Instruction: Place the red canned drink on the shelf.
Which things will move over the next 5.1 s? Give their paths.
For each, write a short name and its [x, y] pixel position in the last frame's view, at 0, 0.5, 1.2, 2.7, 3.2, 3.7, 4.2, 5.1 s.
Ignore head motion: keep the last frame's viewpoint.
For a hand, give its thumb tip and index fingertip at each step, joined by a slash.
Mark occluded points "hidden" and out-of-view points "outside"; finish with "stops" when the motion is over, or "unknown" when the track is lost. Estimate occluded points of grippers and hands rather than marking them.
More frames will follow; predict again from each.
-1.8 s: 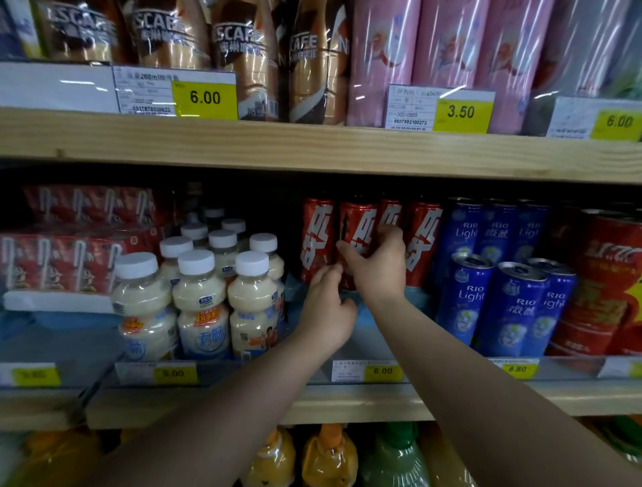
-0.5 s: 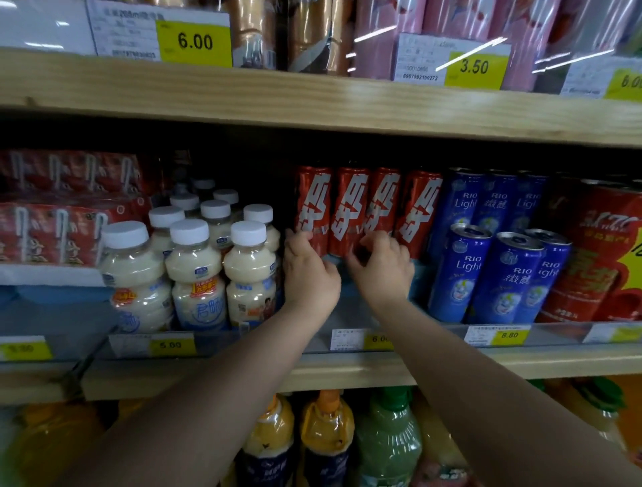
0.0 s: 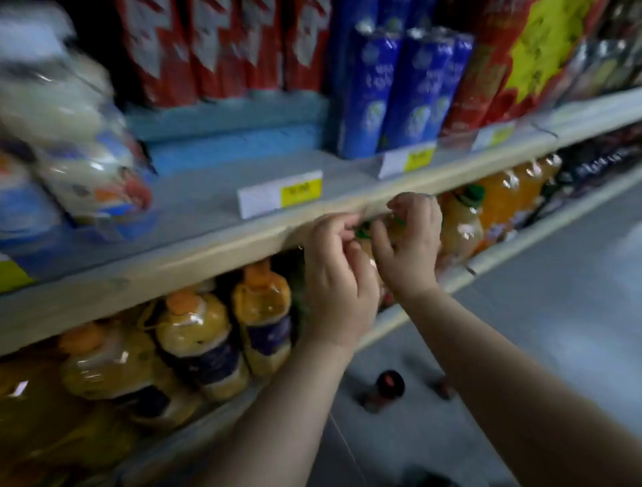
red drink can: [384, 390] [384, 390] [395, 381] outside [225, 122] [222, 125] [185, 121] [183, 125]
red drink can: [444, 388] [444, 388] [486, 358] [359, 6] [324, 44] [315, 68] [294, 82] [251, 108]
left hand: [350, 244]/[352, 216] [400, 402]/[377, 361] [404, 385]/[383, 368] outside [230, 82]/[218, 57] [253, 90]/[204, 19] [193, 78]/[179, 28] [186, 69]/[175, 18]
right hand: [382, 217]/[391, 205] [490, 393]/[509, 380] [455, 382]/[469, 367] outside [283, 39]/[327, 11] [275, 61]/[309, 41] [258, 82]/[287, 59] [228, 128]/[253, 77]

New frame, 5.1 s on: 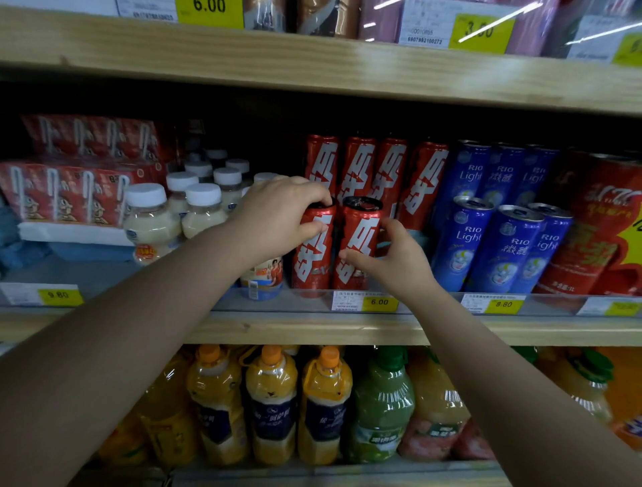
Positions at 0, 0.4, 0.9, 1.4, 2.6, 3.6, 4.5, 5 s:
red drink can: [314, 249] [318, 267] [311, 240] [323, 239] hidden hidden [321, 222] [321, 222]
red drink can: [357, 244] [355, 245] [353, 246] [358, 246] hidden hidden [393, 267] [393, 267]
red drink can: hidden hidden hidden hidden outside outside [525, 468] [521, 307]
red drink can: hidden hidden hidden hidden outside outside outside [576, 322]
left hand: [327, 219]/[331, 193] [343, 231]/[347, 214] [336, 280]/[314, 237] [323, 262]/[303, 195] outside outside [575, 461]/[551, 411] [553, 271]/[526, 237]
right hand: [341, 250]/[369, 220] [358, 251]/[388, 227] [383, 265]/[403, 247] [340, 257]/[366, 237] outside outside [606, 481]/outside [554, 281]/[601, 248]

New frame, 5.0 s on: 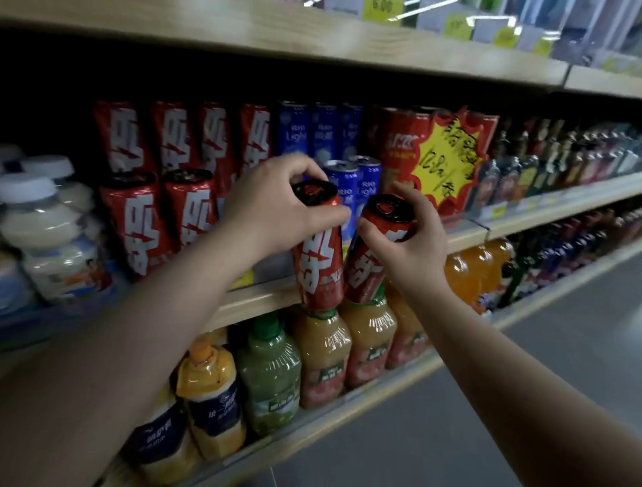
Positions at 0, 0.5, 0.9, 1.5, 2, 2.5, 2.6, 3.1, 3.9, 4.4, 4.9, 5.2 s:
red drink can: [136, 225] [136, 225] [136, 225] [136, 225] [136, 225] [136, 225] [136, 225] [136, 225] [138, 222] [136, 225] [140, 246] [140, 246]
red drink can: [195, 213] [195, 213] [195, 213] [195, 213] [195, 213] [195, 213] [195, 213] [195, 213] [195, 213] [195, 213] [180, 225] [184, 225]
red drink can: [318, 246] [277, 193] [248, 214] [238, 213] [237, 213] [236, 214] [236, 214] [230, 221] stops
red drink can: [376, 248] [339, 204] [323, 192] [277, 209] [277, 211] [272, 213] [272, 212] [277, 217] [270, 208] [270, 209] [266, 224] [266, 224]
left hand: [351, 210]/[330, 183] [304, 173]/[268, 139] [278, 187]/[238, 164] [257, 202]/[244, 157] [263, 203]/[257, 142] [254, 198]/[253, 146] [255, 198]/[253, 146] [296, 192]/[285, 151] [184, 235]/[113, 175] [166, 242]/[121, 177] [178, 191]/[180, 162] [177, 192]/[178, 163]
right hand: [359, 219]/[389, 184] [322, 195]/[352, 146] [310, 177]/[340, 133] [257, 189]/[275, 163] [285, 216]/[283, 165] [273, 217]/[276, 171] [274, 214]/[275, 168] [322, 198]/[325, 177] [256, 208]/[282, 174] [262, 201]/[277, 172] [227, 195]/[224, 167] [224, 196]/[223, 168]

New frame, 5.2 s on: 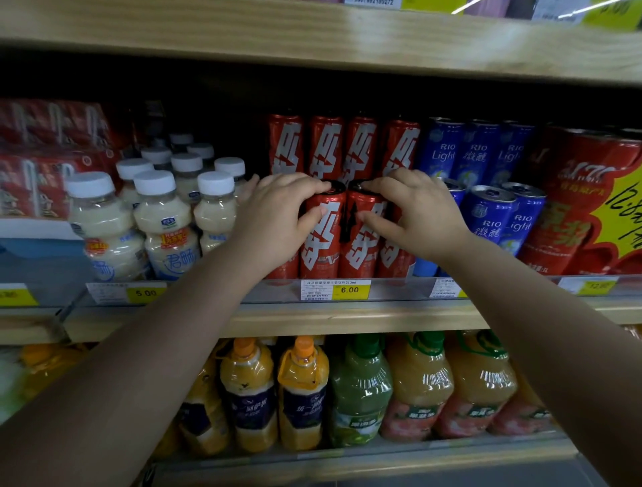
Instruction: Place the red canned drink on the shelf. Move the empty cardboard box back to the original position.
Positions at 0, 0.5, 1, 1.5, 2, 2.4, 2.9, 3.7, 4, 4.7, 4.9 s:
red drink can: [362, 233] [349, 235] [349, 235] [349, 235] [349, 235] [349, 235] [349, 235] [349, 235] [349, 235] hidden hidden
left hand: [323, 201]/[328, 175] [271, 311]/[275, 297] outside outside outside outside outside unknown
right hand: [362, 211]/[364, 182] [301, 280]/[308, 275] [91, 479]/[94, 460] outside outside outside outside unknown

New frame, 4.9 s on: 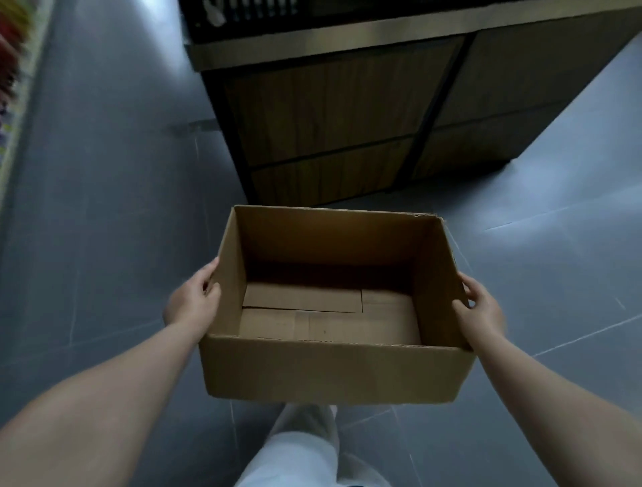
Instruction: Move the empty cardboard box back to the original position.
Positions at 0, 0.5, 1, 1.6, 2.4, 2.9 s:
empty cardboard box: [336, 304] [426, 217] [532, 172] [555, 141] [506, 180] [496, 182]
left hand: [214, 279]/[216, 255] [339, 166]/[340, 149] [454, 133]/[451, 117] [491, 117]/[485, 105] [467, 186]/[460, 175] [475, 189]/[461, 182]
right hand: [457, 296]/[459, 271] [544, 231]/[547, 210] outside outside/[638, 128] [556, 173]/[549, 165] [530, 173]/[526, 166]

